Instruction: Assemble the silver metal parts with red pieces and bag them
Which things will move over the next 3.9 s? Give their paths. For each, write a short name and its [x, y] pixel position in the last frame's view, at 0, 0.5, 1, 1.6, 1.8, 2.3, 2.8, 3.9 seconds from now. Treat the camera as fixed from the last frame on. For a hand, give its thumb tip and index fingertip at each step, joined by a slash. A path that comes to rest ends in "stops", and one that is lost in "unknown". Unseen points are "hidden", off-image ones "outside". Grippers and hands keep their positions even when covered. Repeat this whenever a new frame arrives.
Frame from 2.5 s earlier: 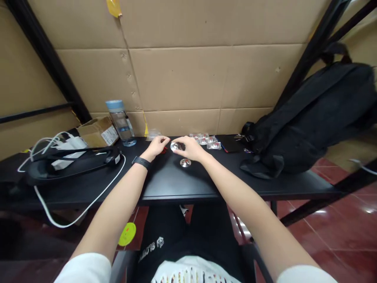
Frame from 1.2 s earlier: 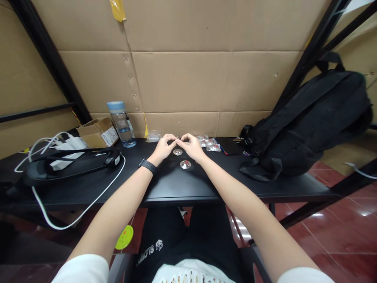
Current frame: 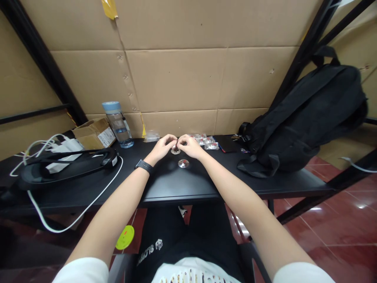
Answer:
silver metal disc with red piece: [183, 164] [183, 164] [179, 147] [179, 141] [178, 142] [180, 141] [186, 142] hidden
silver metal disc: [177, 144] [176, 148] [175, 147] [176, 141] [176, 142] [179, 141] [185, 142] hidden
left hand: [177, 141]/[177, 141] [177, 149]/[176, 148] [174, 146]/[173, 147] [178, 141]/[176, 142] [179, 141]/[175, 142] [184, 142]/[181, 144] [183, 149]/[186, 146] [190, 164]/[195, 160]
right hand: [178, 146]/[177, 148] [179, 152]/[181, 153] [183, 148]/[184, 151] [180, 141]/[181, 143] [178, 141]/[178, 140] [179, 139]/[176, 140] [187, 147]/[182, 138] [199, 159]/[200, 154]

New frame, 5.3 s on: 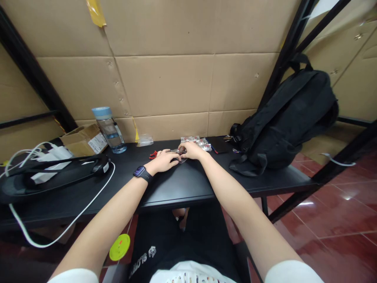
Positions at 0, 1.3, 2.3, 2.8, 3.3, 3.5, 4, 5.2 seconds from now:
silver metal disc with red piece: [182, 149] [179, 152] [180, 158] hidden hidden hidden hidden hidden
silver metal disc: [181, 149] [178, 152] [179, 157] hidden hidden hidden hidden hidden
small clear plastic bag: [178, 154] [178, 151] [180, 157] [194, 146] [197, 146] [197, 146] [197, 146] hidden
small red piece: hidden hidden hidden hidden hidden [153, 154] [155, 156] [167, 144]
left hand: [177, 163]/[181, 162] [172, 152]/[170, 156] [174, 155]/[175, 149] [158, 149]/[161, 146] [152, 152]/[156, 151] [153, 153]/[156, 154] [156, 154]/[156, 155] [168, 145]/[166, 140]
right hand: [183, 157]/[179, 151] [186, 150]/[184, 150] [183, 159]/[179, 153] [199, 146]/[195, 142] [168, 159]/[165, 154] [172, 158]/[169, 157] [177, 157]/[174, 155] [169, 150]/[169, 142]

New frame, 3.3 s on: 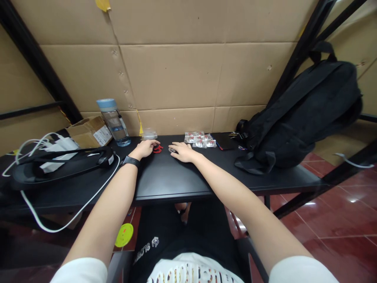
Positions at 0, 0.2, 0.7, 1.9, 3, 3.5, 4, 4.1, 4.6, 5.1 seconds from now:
stack of silver metal discs: [173, 149] [175, 150] [179, 151] stops
silver metal disc: hidden hidden hidden [175, 140] [176, 139] [180, 145] [174, 163] stops
small red piece: hidden [157, 148] [158, 150] [171, 138] [174, 138] [179, 142] [175, 162] stops
left hand: [155, 146]/[160, 145] [157, 147]/[160, 148] [159, 148]/[160, 150] [172, 140]/[170, 135] [174, 140]/[171, 137] [178, 151]/[178, 142] [155, 148]/[156, 146] [157, 150]/[157, 149] [160, 150]/[160, 151] [161, 146]/[161, 150]
right hand: [172, 153]/[168, 148] [176, 153]/[172, 152] [180, 152]/[177, 150] [173, 145]/[173, 136] [174, 138]/[176, 143] [180, 139]/[181, 144] [176, 152]/[176, 153] [178, 152]/[177, 149] [179, 152]/[178, 148] [179, 148]/[180, 144]

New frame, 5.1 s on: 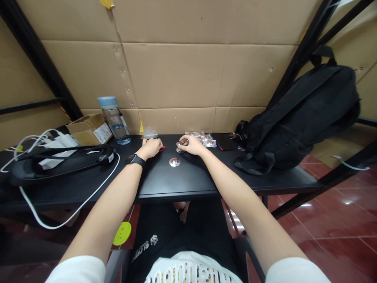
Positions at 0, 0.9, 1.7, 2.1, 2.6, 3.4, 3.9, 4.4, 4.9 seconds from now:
silver metal disc: [184, 142] [177, 137] [176, 137] [180, 145] [176, 155] [176, 155] [176, 155] [176, 155] [180, 153]
small clear plastic bag: [150, 132] [150, 132] [150, 132] [150, 132] [150, 132] [150, 132] [150, 132] [154, 133] [174, 144]
small red piece: [164, 147] [173, 136] [175, 136] [180, 141] [176, 153] [176, 153] [176, 153] [176, 153] hidden
left hand: [161, 145]/[161, 149] [174, 138]/[174, 139] [173, 135]/[174, 136] [173, 146]/[176, 145] unknown
right hand: [179, 147]/[180, 143] [175, 142]/[177, 135] [176, 138]/[176, 142] [180, 139]/[180, 143] [177, 151]/[176, 150] [184, 153]/[181, 152] [183, 151]/[180, 149] [178, 152]/[174, 146] [183, 151]/[181, 153]

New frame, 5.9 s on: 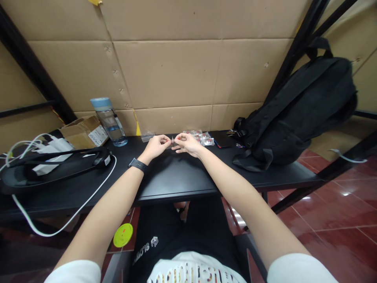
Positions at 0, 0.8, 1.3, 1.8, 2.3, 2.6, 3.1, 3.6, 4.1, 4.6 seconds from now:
silver metal disc: [171, 142] [179, 142] [182, 142] [182, 147] [178, 147] [175, 147] [174, 150] [172, 150] [174, 148] [171, 145]
silver metal disc: [174, 142] [180, 142] [183, 142] [183, 147] [179, 147] [176, 147] [175, 150] [173, 150] [175, 148] [172, 145]
small clear plastic bag: hidden [169, 142] [174, 144] [173, 146] [172, 146] [172, 148] [172, 150] [172, 150] [173, 147] [170, 145]
left hand: [172, 143]/[171, 144] [169, 151]/[171, 147] [172, 160]/[176, 155] [167, 158]/[176, 156] [165, 159]/[175, 158] [163, 160]/[175, 158] [162, 157]/[172, 160] [167, 152]/[167, 151] [167, 150]/[164, 151] [167, 151]/[170, 136]
right hand: [173, 140]/[176, 140] [179, 148]/[176, 139] [181, 151]/[179, 145] [181, 156]/[180, 150] [178, 153]/[177, 153] [177, 150]/[176, 148] [174, 146]/[176, 142] [178, 151]/[177, 149] [180, 147]/[178, 145] [175, 147]/[173, 144]

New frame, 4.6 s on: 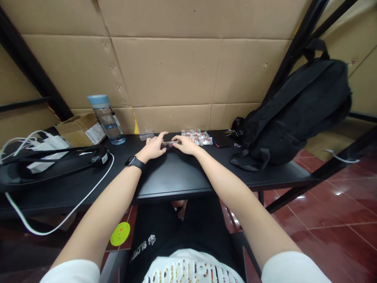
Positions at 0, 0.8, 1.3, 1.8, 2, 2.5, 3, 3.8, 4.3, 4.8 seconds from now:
silver metal disc: [169, 144] [196, 126] hidden hidden hidden hidden hidden hidden hidden hidden
silver metal disc: [170, 144] [198, 126] hidden hidden hidden hidden hidden hidden hidden hidden
silver metal disc: hidden hidden hidden hidden hidden [182, 147] [181, 143] [178, 143] [175, 135] [173, 135]
small clear plastic bag: [168, 144] [196, 127] [185, 137] [179, 139] [179, 139] [179, 139] hidden hidden hidden hidden
small red piece: hidden [160, 148] [159, 149] [162, 151] [166, 151] [167, 147] [168, 145] [165, 139] [169, 134] [169, 135]
left hand: [166, 150]/[168, 135] [161, 143]/[162, 134] [156, 148]/[158, 149] [160, 151]/[161, 152] [163, 152]/[164, 153] [165, 147]/[165, 150] [166, 145]/[167, 142] [167, 140]/[165, 138] [170, 136]/[165, 132] [169, 137]/[165, 133]
right hand: [173, 145]/[171, 143] [199, 131]/[202, 124] [189, 138]/[188, 132] [181, 151]/[180, 149] [182, 154]/[180, 149] [182, 157]/[179, 149] [181, 151]/[176, 142] [179, 149]/[172, 142] [171, 139]/[173, 129] [169, 140]/[172, 133]

